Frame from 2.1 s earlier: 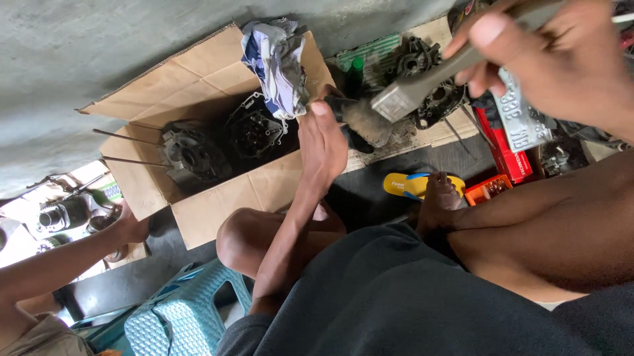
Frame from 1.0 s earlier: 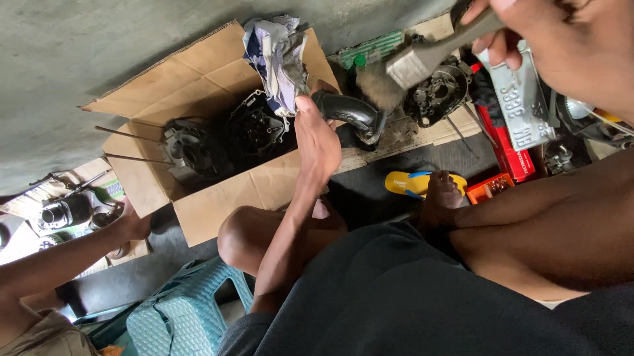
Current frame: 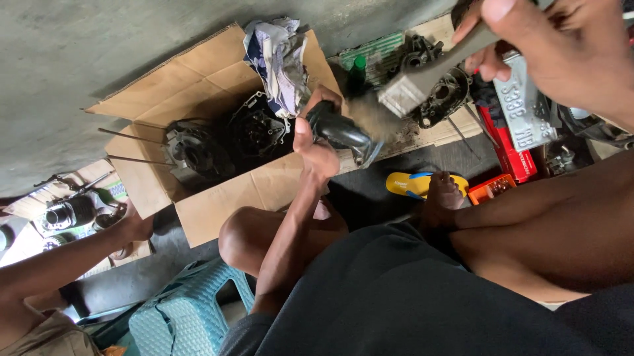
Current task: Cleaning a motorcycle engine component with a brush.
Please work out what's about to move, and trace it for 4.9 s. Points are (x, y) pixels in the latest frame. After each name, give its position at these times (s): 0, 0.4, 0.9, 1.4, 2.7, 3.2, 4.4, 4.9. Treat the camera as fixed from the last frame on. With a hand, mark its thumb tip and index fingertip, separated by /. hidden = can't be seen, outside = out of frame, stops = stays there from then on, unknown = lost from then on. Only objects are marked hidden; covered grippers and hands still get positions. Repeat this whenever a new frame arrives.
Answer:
paintbrush with grey handle: (431, 74) (426, 96) (416, 98) (416, 98) (419, 88) (416, 82) (439, 86) (435, 105)
curved black intake pipe with metal flange: (342, 132) (334, 139) (329, 154) (330, 145) (338, 109) (329, 111) (353, 176) (351, 172)
left hand: (299, 122)/(339, 115) (301, 131)/(344, 124) (292, 125)/(339, 132) (293, 131)/(342, 127) (302, 102)/(317, 80) (301, 108)/(319, 81) (315, 187)/(344, 157) (327, 182)/(348, 151)
right hand: (489, 11)/(463, 35) (472, 39)/(452, 60) (463, 39)/(442, 63) (467, 35)/(447, 59) (458, 57)/(440, 59) (462, 29)/(446, 49) (498, 13)/(464, 51) (470, 42)/(458, 71)

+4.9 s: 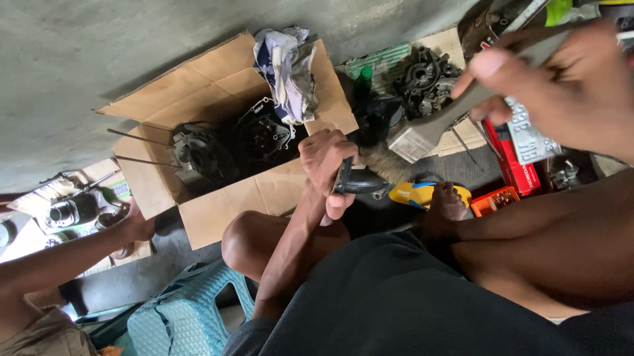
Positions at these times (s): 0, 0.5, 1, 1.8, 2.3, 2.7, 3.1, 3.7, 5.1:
paintbrush with grey handle: (444, 119) (438, 102) (441, 69) (417, 88) (412, 89) (414, 82) (420, 80) (426, 89) (526, 25)
curved black intake pipe with metal flange: (359, 181) (355, 131) (361, 120) (350, 126) (345, 123) (339, 116) (338, 110) (340, 112) (300, 99)
left hand: (335, 190)/(356, 160) (333, 124)/(344, 119) (319, 101)/(337, 125) (344, 113)/(358, 137) (343, 113)/(361, 133) (314, 109)/(354, 132) (327, 110)/(349, 125) (324, 108)/(345, 128) (287, 110)/(311, 115)
right hand: (481, 59)/(468, 87) (486, 59)/(470, 75) (503, 19)/(475, 50) (463, 51)/(450, 61) (457, 56)/(443, 63) (470, 50)/(453, 53) (471, 77)/(458, 58) (460, 71)/(451, 64) (530, 11)/(592, 51)

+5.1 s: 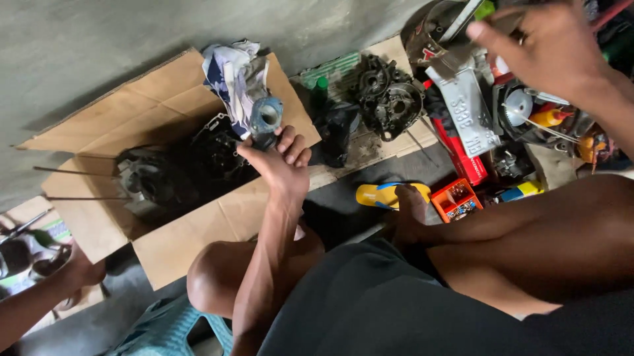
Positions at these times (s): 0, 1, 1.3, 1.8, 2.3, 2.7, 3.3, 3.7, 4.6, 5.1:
paintbrush with grey handle: (466, 47) (495, 107) (453, 110) (419, 109) (401, 124) (402, 106) (426, 64) outside (374, 74) (379, 70)
curved black intake pipe with metal flange: (265, 125) (290, 113) (280, 129) (289, 125) (263, 115) (274, 119) (279, 96) (264, 78) (291, 95) (295, 100)
left hand: (252, 137)/(277, 139) (255, 108)/(279, 126) (249, 121)/(282, 129) (262, 116)/(290, 128) (231, 110)/(268, 115) (239, 116)/(278, 121) (251, 95)/(285, 110) (243, 88)/(275, 99) (269, 92)/(298, 117) (280, 93)/(303, 122)
right hand: (468, 35)/(522, 69) (514, 92)/(509, 97) (456, 112)/(464, 95) (420, 120)/(428, 108) (409, 122)/(424, 124) (413, 110)/(426, 102) (441, 68)/(448, 70) (443, 11)/(452, 13) (394, 79)/(404, 64) (397, 80)/(406, 64)

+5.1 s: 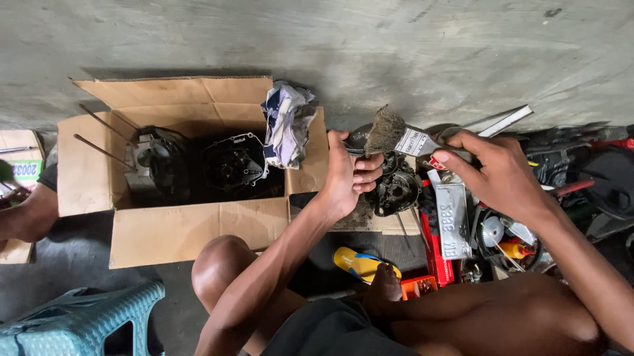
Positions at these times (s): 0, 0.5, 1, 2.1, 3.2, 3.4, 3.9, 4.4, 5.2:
paintbrush with grey handle: (428, 146) (436, 149) (447, 142) (439, 152) (439, 149) (451, 142) (446, 145) (443, 146) (447, 155)
left hand: (346, 131)/(356, 160) (350, 134)/(367, 154) (351, 138)/(364, 152) (356, 136)/(369, 159) (356, 136)/(371, 161) (348, 132)/(365, 153) (348, 132)/(365, 153) (351, 134)/(367, 155) (352, 136)/(364, 160)
right hand: (441, 159)/(449, 151) (448, 160)/(459, 151) (465, 155)/(476, 148) (453, 167)/(466, 152) (456, 164)/(469, 158) (468, 157)/(485, 149) (463, 159)/(484, 155) (460, 161)/(478, 157) (464, 171)/(474, 162)

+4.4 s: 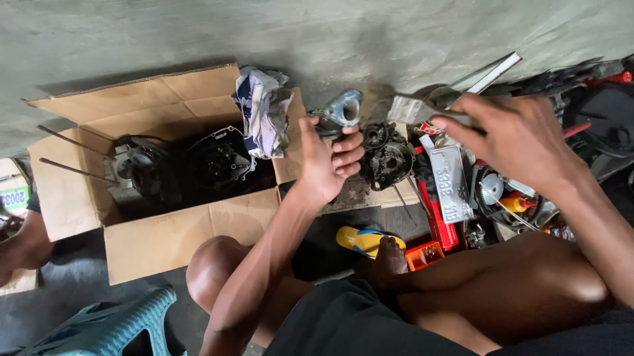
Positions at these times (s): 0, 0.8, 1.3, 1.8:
paintbrush with grey handle: (422, 113) (427, 121) (436, 114) (438, 110)
right hand: (441, 127)/(460, 119) (446, 137)/(456, 125) (451, 129)/(466, 119) (454, 124)/(475, 116)

